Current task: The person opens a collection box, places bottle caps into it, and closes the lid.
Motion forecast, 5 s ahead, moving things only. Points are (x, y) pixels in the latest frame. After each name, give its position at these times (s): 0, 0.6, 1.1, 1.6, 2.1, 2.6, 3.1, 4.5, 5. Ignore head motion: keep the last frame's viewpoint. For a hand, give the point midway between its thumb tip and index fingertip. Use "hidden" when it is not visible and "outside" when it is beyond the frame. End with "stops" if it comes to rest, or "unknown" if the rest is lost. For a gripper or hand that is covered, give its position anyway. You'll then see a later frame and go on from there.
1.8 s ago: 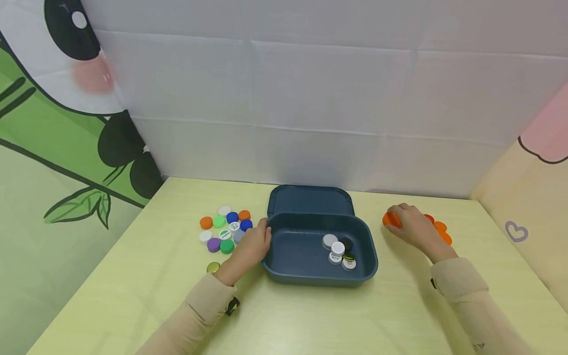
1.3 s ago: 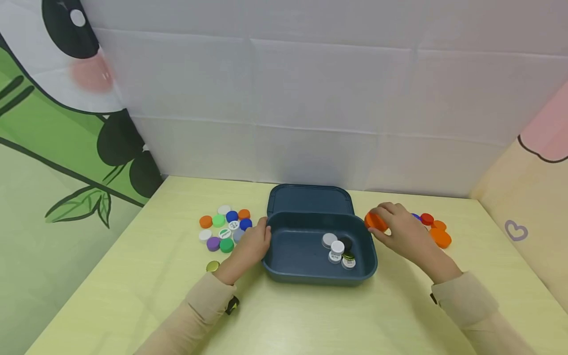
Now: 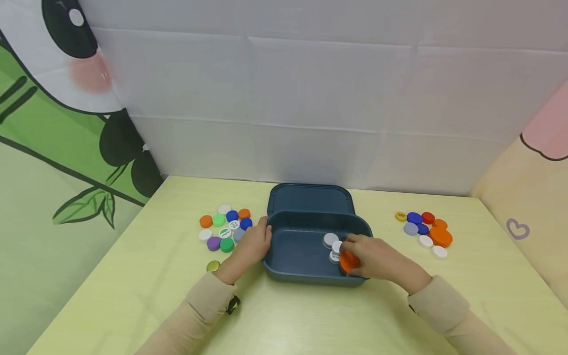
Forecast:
white bottle cap: (426, 241) (426, 241) (426, 241) (425, 240) (424, 239) (423, 239) (421, 237) (353, 253) (353, 256)
right hand: (336, 264) (338, 264) (349, 238) (390, 223) (407, 235) (410, 239) (409, 236) (343, 253) (342, 257)

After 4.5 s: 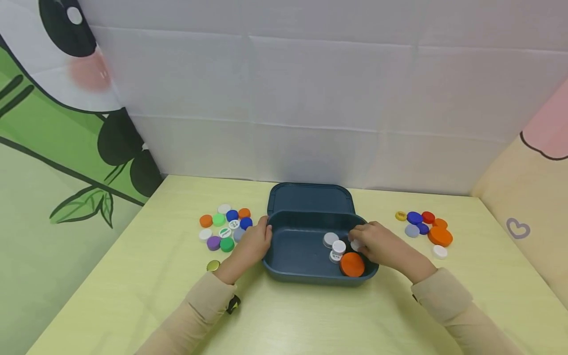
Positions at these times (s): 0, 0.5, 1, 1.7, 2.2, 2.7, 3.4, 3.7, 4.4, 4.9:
translucent pale blue cap: (412, 230) (412, 230) (412, 230) (412, 230) (412, 230) (410, 230) (401, 223) (385, 218) (352, 237) (349, 237)
right hand: (346, 245) (346, 249) (345, 247) (380, 220) (395, 225) (399, 228) (389, 223) (373, 219) (340, 237) (340, 238)

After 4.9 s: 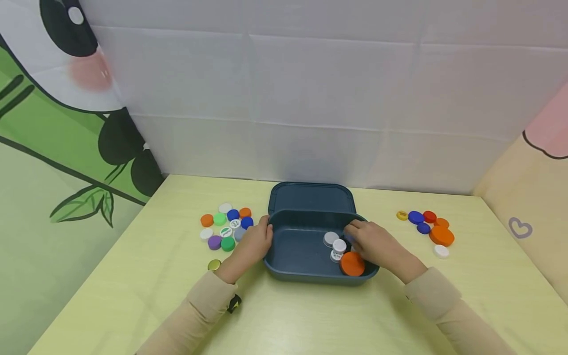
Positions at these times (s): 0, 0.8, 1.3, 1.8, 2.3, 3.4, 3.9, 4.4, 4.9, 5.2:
translucent pale blue cap: (350, 237) (352, 222) stops
white bottle cap: (441, 250) hidden hidden (434, 235) (408, 217) (357, 231) stops
right hand: (340, 238) (395, 213) (421, 233) (422, 236) (397, 218) (346, 233) (348, 232) (371, 211) (410, 210) (420, 216)

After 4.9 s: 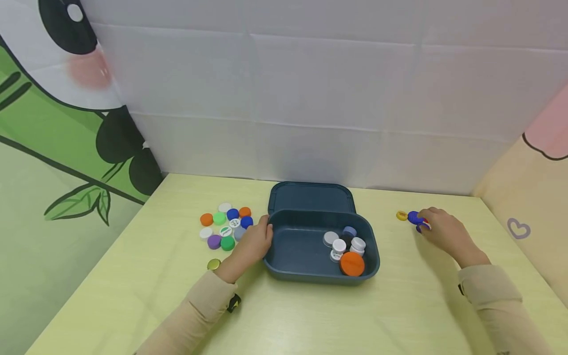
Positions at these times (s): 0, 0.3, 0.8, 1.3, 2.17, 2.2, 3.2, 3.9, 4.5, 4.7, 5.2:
large orange cap: (439, 234) (439, 234) (438, 231) (435, 229) (383, 225) (380, 226) (345, 239) stops
right hand: (410, 223) (420, 229) (423, 233) (420, 231) (368, 226) (366, 226) (331, 243) (337, 234) (378, 216) (391, 219) (408, 226)

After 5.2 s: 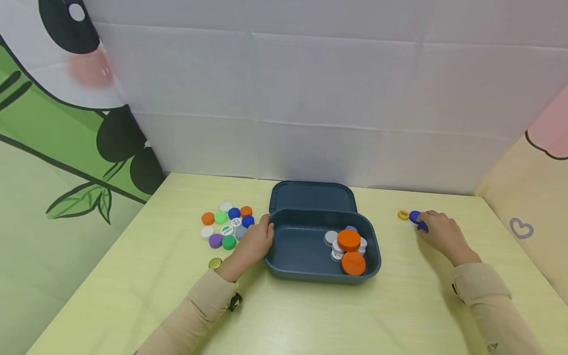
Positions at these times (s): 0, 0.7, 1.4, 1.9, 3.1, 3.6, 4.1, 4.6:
small dark blue cap: (422, 227) (424, 228) (403, 224) (378, 235) (358, 261) stops
right hand: (409, 225) (411, 228) (390, 223) (366, 235) (347, 262) (351, 246) (376, 214) (390, 202)

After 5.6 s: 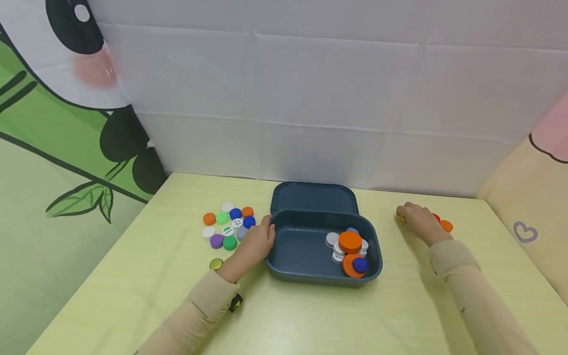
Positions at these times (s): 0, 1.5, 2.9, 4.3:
gold bottle cap: (402, 216) (339, 262) (328, 282) (328, 282)
left hand: (266, 221) (262, 227) (262, 227) (258, 230)
right hand: (391, 218) (331, 266) (321, 253) (406, 234)

